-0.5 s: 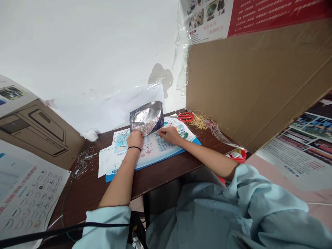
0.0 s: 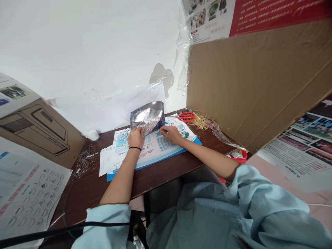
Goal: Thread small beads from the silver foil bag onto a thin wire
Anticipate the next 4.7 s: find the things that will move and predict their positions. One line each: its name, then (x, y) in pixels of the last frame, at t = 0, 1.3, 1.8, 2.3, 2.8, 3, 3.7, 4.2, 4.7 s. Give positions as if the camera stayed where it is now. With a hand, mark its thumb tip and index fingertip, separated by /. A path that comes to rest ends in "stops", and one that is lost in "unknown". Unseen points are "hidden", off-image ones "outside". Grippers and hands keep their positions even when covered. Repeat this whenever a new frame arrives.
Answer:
thin beading wire: (159, 131) (159, 129) (159, 130) (158, 130) (158, 130) (158, 130) (157, 131) (157, 131) (148, 129)
left hand: (142, 130)/(144, 131) (157, 132)/(156, 130) (158, 131)/(157, 131) (158, 131)/(157, 131) (159, 131)/(158, 131) (159, 131)/(158, 132) (159, 131)/(157, 133) (157, 130)/(154, 134) (123, 129)/(122, 129)

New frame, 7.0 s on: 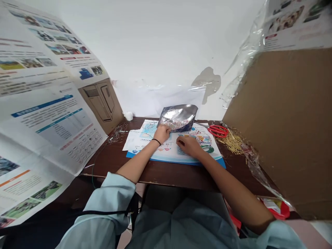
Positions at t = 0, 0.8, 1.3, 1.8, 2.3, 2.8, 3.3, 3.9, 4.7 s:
thin beading wire: (176, 141) (178, 139) (179, 137) (185, 130) (185, 130) (184, 130) stops
right hand: (178, 142)/(177, 143) (180, 140)/(179, 141) (181, 139)/(180, 140) (188, 130)/(187, 133) (188, 130)/(186, 133) (187, 129)/(185, 132) (187, 129)/(184, 131) (184, 131)/(183, 132) (184, 131)/(181, 132)

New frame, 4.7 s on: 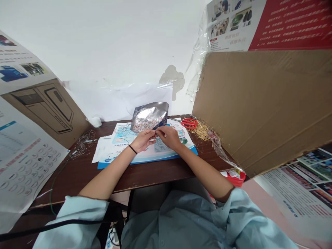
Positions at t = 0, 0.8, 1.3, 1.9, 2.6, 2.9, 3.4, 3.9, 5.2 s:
thin beading wire: (156, 131) (154, 130) (143, 128) (143, 128) (155, 133) (158, 132) stops
left hand: (157, 130)/(155, 134) (148, 127)/(147, 132) (117, 123)/(119, 123) (112, 124)/(114, 123) (155, 133)/(156, 138) (141, 128)/(142, 130) (140, 131)/(142, 134) (142, 129)/(143, 131) (155, 131)/(155, 130)
right hand: (157, 131)/(156, 132) (160, 131)/(159, 133) (163, 128)/(164, 130) (169, 131)/(168, 131) (157, 136)/(155, 134) (161, 135)/(158, 136) (160, 135)/(157, 137) (162, 132)/(158, 133) (160, 131)/(159, 134)

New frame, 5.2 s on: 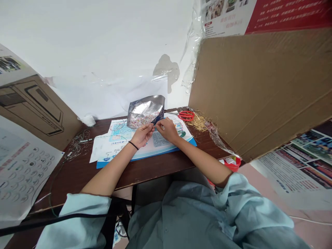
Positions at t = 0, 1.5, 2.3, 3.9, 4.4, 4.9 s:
thin beading wire: (154, 125) (155, 126) (154, 126) (144, 125) (154, 126) (154, 126)
left hand: (152, 126)/(153, 125) (156, 127)/(153, 126) (156, 127)/(155, 128) (117, 123)/(115, 123) (154, 128)/(154, 130) (146, 126)/(148, 128)
right hand: (157, 125)/(157, 128) (157, 127)/(157, 129) (155, 127)/(154, 128) (166, 125)/(165, 125) (153, 129)/(153, 127) (157, 127)/(157, 129)

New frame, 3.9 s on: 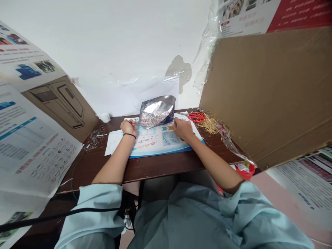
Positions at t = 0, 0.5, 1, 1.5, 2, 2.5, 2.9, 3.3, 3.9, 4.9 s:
thin beading wire: (155, 124) (164, 125) (164, 125) (165, 125) (175, 117) (166, 124) stops
left hand: (130, 121)/(128, 120) (164, 127)/(164, 129) (156, 125)/(158, 127) (148, 127)/(148, 128) (149, 126)/(148, 128) (164, 123)/(162, 125) (166, 125)/(162, 125) stops
right hand: (175, 125)/(175, 125) (163, 128)/(163, 126) (167, 126)/(167, 128) (166, 127)/(166, 129) (177, 116)/(176, 119) (169, 123)/(168, 125) (169, 124)/(168, 126) (168, 125)/(168, 128) stops

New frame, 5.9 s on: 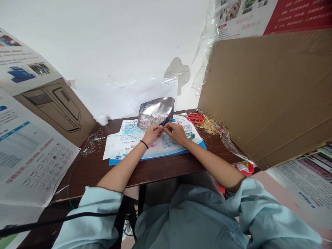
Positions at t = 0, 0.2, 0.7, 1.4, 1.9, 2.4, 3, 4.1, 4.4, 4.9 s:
thin beading wire: (163, 127) (160, 128) (152, 126) (153, 126) (164, 128) (164, 127) (163, 129) (165, 126) stops
left hand: (164, 126)/(162, 130) (152, 122)/(151, 125) (126, 121)/(128, 120) (130, 115)/(132, 119) (162, 127)/(162, 131) (163, 127)/(163, 132) (151, 128)/(153, 130) (162, 125)/(160, 124) (163, 126)/(162, 125) (165, 127)/(163, 127)

